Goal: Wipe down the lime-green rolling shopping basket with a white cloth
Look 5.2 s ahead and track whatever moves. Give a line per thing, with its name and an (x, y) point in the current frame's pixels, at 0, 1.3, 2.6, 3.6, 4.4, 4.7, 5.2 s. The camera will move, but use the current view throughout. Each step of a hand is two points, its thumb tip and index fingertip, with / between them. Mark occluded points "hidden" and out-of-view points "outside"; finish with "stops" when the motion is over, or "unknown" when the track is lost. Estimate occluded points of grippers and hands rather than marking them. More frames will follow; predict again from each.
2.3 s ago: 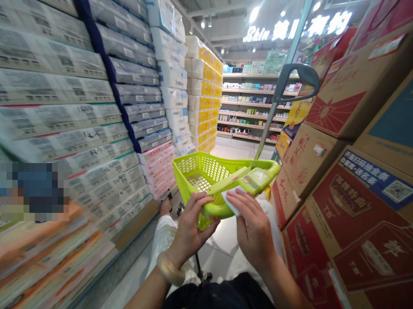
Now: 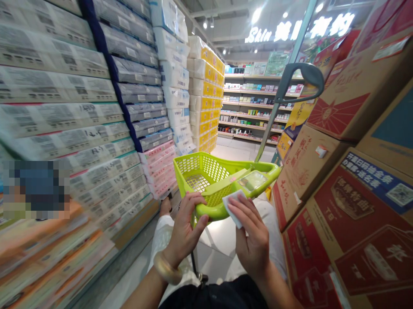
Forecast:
white cloth: (233, 206) (223, 181) (242, 186) (218, 192) (221, 182) (223, 186) (238, 191)
left hand: (206, 214)/(207, 206) (225, 202)/(212, 200) (217, 204)/(201, 201) (217, 208)/(203, 203) (216, 211)/(199, 207) stops
right hand: (239, 223)/(225, 208) (231, 187)/(215, 182) (247, 197)/(234, 183) (230, 200)/(212, 191) (229, 183)/(215, 180) (234, 190)/(217, 185) (248, 203)/(232, 190)

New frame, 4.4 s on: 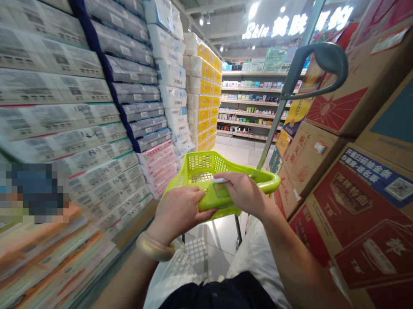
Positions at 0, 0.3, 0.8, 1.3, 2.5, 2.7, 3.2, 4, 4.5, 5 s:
white cloth: (220, 181) (221, 185) (237, 190) (249, 190) (246, 192) (231, 201) (225, 204) (234, 198) (229, 198) (239, 190)
right hand: (228, 182)/(214, 179) (233, 188)/(216, 184) (247, 201)/(231, 189) (254, 200)/(240, 185) (253, 205)/(239, 191) (243, 214)/(226, 200) (237, 216)/(220, 205) (245, 209)/(229, 198) (242, 209)/(225, 199) (247, 202)/(233, 189)

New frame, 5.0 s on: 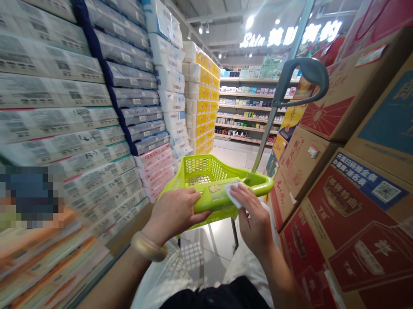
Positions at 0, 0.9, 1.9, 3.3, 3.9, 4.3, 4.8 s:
white cloth: (234, 193) (234, 184) (235, 190) (217, 196) (237, 193) (232, 198) (233, 206)
left hand: (209, 211)/(194, 208) (213, 203)/(211, 172) (220, 202)/(217, 179) (217, 206)/(214, 182) stops
right hand: (241, 205)/(228, 193) (239, 193)/(226, 183) (243, 201)/(230, 190) (230, 200)/(215, 194) (244, 201)/(231, 193) (240, 207)/(225, 199) (245, 214)/(232, 206)

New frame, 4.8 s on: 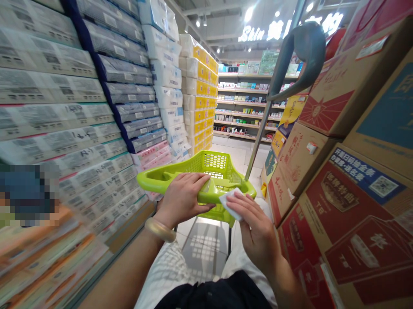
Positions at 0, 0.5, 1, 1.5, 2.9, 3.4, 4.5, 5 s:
lime-green rolling shopping basket: (207, 179) (208, 180) (209, 183) (210, 184) (208, 183) (208, 184) stops
white cloth: (230, 203) (252, 193) (242, 204) (252, 218) (246, 212) (245, 203) (234, 223) (220, 226)
left hand: (213, 204)/(210, 178) (211, 205)/(210, 180) (205, 205)/(203, 181) (205, 205)/(204, 181) (206, 206)/(205, 181) (204, 206)/(203, 183) (211, 209)/(223, 185) (207, 200)/(219, 185)
right hand: (243, 210)/(229, 202) (256, 202)/(246, 193) (249, 211)/(238, 202) (250, 225)/(250, 216) (246, 218)/(239, 210) (245, 209)/(236, 200) (233, 230)/(227, 217) (222, 233)/(215, 220)

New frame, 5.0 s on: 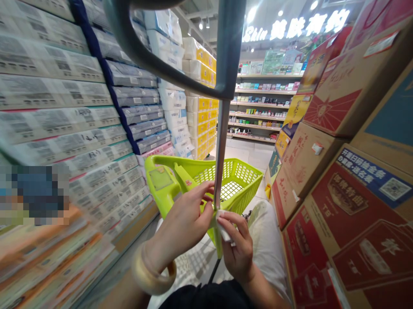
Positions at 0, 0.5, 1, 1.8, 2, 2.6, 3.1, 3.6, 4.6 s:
lime-green rolling shopping basket: (212, 189) (211, 190) (210, 189) (203, 186) (202, 185) (202, 186) (203, 186) (203, 187) (201, 190)
white cloth: (223, 227) (227, 224) (211, 203) (192, 196) (194, 197) (193, 199) (200, 200) stops
left hand: (211, 202)/(223, 187) (214, 201)/(219, 193) (196, 199)/(199, 191) (184, 196)/(178, 198) (185, 196)/(178, 198) (184, 197)/(178, 198) (185, 200)/(180, 203) (180, 204)/(177, 204) (177, 206)/(173, 209)
right hand: (226, 235)/(219, 222) (227, 227)/(221, 214) (219, 204)/(206, 195) (189, 220)/(190, 191) (184, 219)/(180, 201) (190, 211)/(186, 193) (206, 207)/(193, 193) (205, 208)/(192, 195) (204, 209)/(192, 198)

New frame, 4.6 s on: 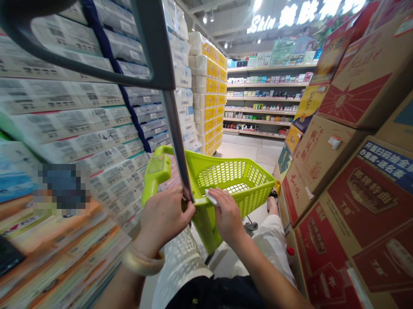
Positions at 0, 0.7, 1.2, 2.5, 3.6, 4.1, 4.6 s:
white cloth: (212, 197) (210, 202) (212, 204) (223, 204) (222, 198) (215, 202) (222, 198)
left hand: (190, 201)/(185, 203) (189, 201)/(184, 203) (188, 201)/(183, 203) (206, 210)/(209, 191) (208, 214)/(210, 204) stops
right hand: (215, 204)/(203, 192) (216, 211)/(203, 196) (219, 211)/(206, 197) (228, 212)/(218, 199) (226, 206)/(215, 194) (222, 208)/(211, 196) (225, 204)/(214, 193)

